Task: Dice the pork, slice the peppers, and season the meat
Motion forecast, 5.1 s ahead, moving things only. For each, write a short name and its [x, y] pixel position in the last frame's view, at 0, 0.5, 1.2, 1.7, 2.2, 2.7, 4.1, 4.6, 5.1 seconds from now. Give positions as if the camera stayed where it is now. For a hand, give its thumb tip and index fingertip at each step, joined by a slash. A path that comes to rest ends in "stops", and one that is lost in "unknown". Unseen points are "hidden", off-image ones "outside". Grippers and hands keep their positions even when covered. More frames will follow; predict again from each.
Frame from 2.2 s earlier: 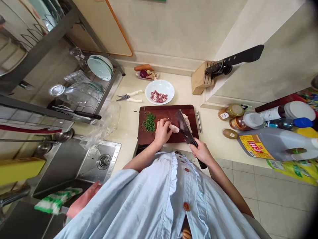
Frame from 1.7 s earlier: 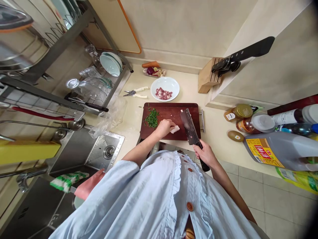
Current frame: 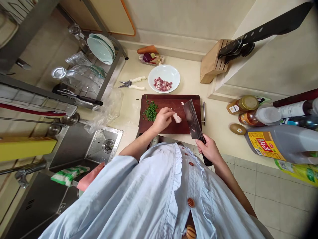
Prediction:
steel cleaver with black handle: [194, 125] [191, 125] [187, 126] [188, 125] [190, 130] [190, 131] [182, 121] [195, 121] [190, 128]
pale fatty pork chunk: [177, 118] [172, 120] [172, 120] [179, 120] [180, 119] [181, 119] [168, 117] [180, 117] [178, 118]
left hand: [171, 117]/[175, 116] [170, 121]/[172, 116] [170, 123]/[170, 115] [178, 118]/[178, 115] [180, 116]/[178, 115] [180, 115]/[177, 116] [166, 115]/[168, 113] [181, 118]/[181, 121] [180, 118]/[181, 121]
right hand: [195, 139]/[195, 138] [195, 139]/[192, 135] [192, 140]/[189, 135] [193, 138]/[190, 133] [199, 145]/[196, 140] [199, 146]/[196, 143] [188, 135]/[187, 132] [198, 135]/[196, 135] [197, 144]/[194, 142]

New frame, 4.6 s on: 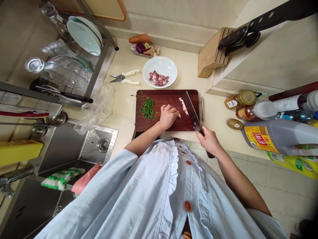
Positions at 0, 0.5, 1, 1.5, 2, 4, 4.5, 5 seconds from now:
steel cleaver with black handle: [194, 118] [189, 125] [183, 116] [189, 120] [187, 123] [198, 122] [202, 123] [198, 122]
pale fatty pork chunk: [178, 114] [176, 114] [176, 114] [178, 114] [176, 114] [166, 111] stops
left hand: [179, 115]/[180, 118] [178, 115]/[180, 117] [177, 115]/[179, 116] [177, 115]/[178, 116] [177, 116]/[178, 116] [157, 78]/[160, 78] [175, 95]/[177, 96] [160, 82]/[163, 82]
right hand: [197, 132]/[196, 132] [197, 141]/[193, 139] [190, 132]/[187, 130] [193, 133]/[191, 133] [191, 135]/[189, 134] [193, 137]/[195, 136] [196, 139]/[198, 138] [194, 138]/[194, 134]

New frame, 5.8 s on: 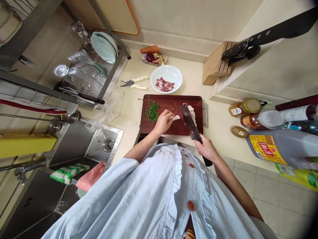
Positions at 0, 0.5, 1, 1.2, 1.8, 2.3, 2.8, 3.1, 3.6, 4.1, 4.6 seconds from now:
steel cleaver with black handle: [192, 127] [193, 129] [189, 130] [190, 131] [192, 126] [192, 125] [194, 124] [195, 124] [192, 124] [190, 121] [186, 120]
pale fatty pork chunk: [175, 118] [176, 119] [176, 119] [176, 118] [177, 119] [176, 117] [181, 119] [179, 118] [176, 118] stops
left hand: [172, 119]/[175, 117] [175, 117]/[177, 116] [173, 120]/[174, 119] [173, 117]/[174, 118] [177, 118]/[178, 121] [179, 120]/[178, 121] [183, 120]/[182, 122] [181, 120]/[180, 122] [174, 115]/[175, 114] [173, 116]/[174, 117] [177, 120]/[178, 119]
right hand: [194, 140]/[196, 140] [195, 142]/[196, 143] [192, 144]/[192, 144] [192, 145]/[193, 144] [192, 141]/[192, 137] [192, 140]/[190, 135] [193, 140]/[193, 139] [195, 140]/[191, 137] [192, 138]/[192, 136] [192, 134]/[190, 129] [189, 134]/[188, 131]

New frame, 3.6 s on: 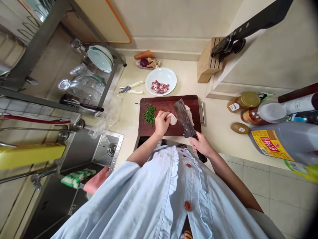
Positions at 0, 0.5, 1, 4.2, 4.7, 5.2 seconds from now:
steel cleaver with black handle: [187, 124] [186, 121] [181, 120] [184, 119] [184, 121] [187, 121]
right hand: [188, 138]/[189, 136] [187, 134]/[186, 129] stops

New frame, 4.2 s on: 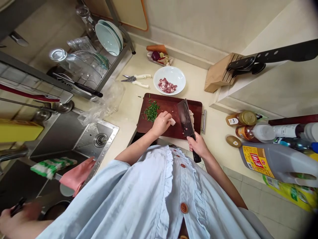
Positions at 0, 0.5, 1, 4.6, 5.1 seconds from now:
left hand: [168, 120]/[170, 120] [170, 120]/[173, 117] [170, 123]/[174, 118] [178, 121]/[182, 121] unknown

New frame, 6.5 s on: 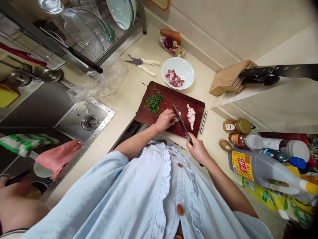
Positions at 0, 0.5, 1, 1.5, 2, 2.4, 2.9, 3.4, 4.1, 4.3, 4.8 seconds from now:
steel cleaver with black handle: [184, 128] [178, 117] [179, 118] [181, 123] [183, 124] [179, 116] [182, 124] [177, 114] [183, 124] [185, 129] [182, 125]
right hand: [187, 139]/[184, 131] [184, 132]/[180, 125] [182, 130]/[178, 124] [184, 135]/[181, 127] [189, 140]/[185, 132] [183, 132]/[179, 127] [183, 132]/[179, 128] [181, 130]/[178, 125] [187, 137]/[183, 130] [189, 142]/[185, 135] [185, 135]/[181, 130]

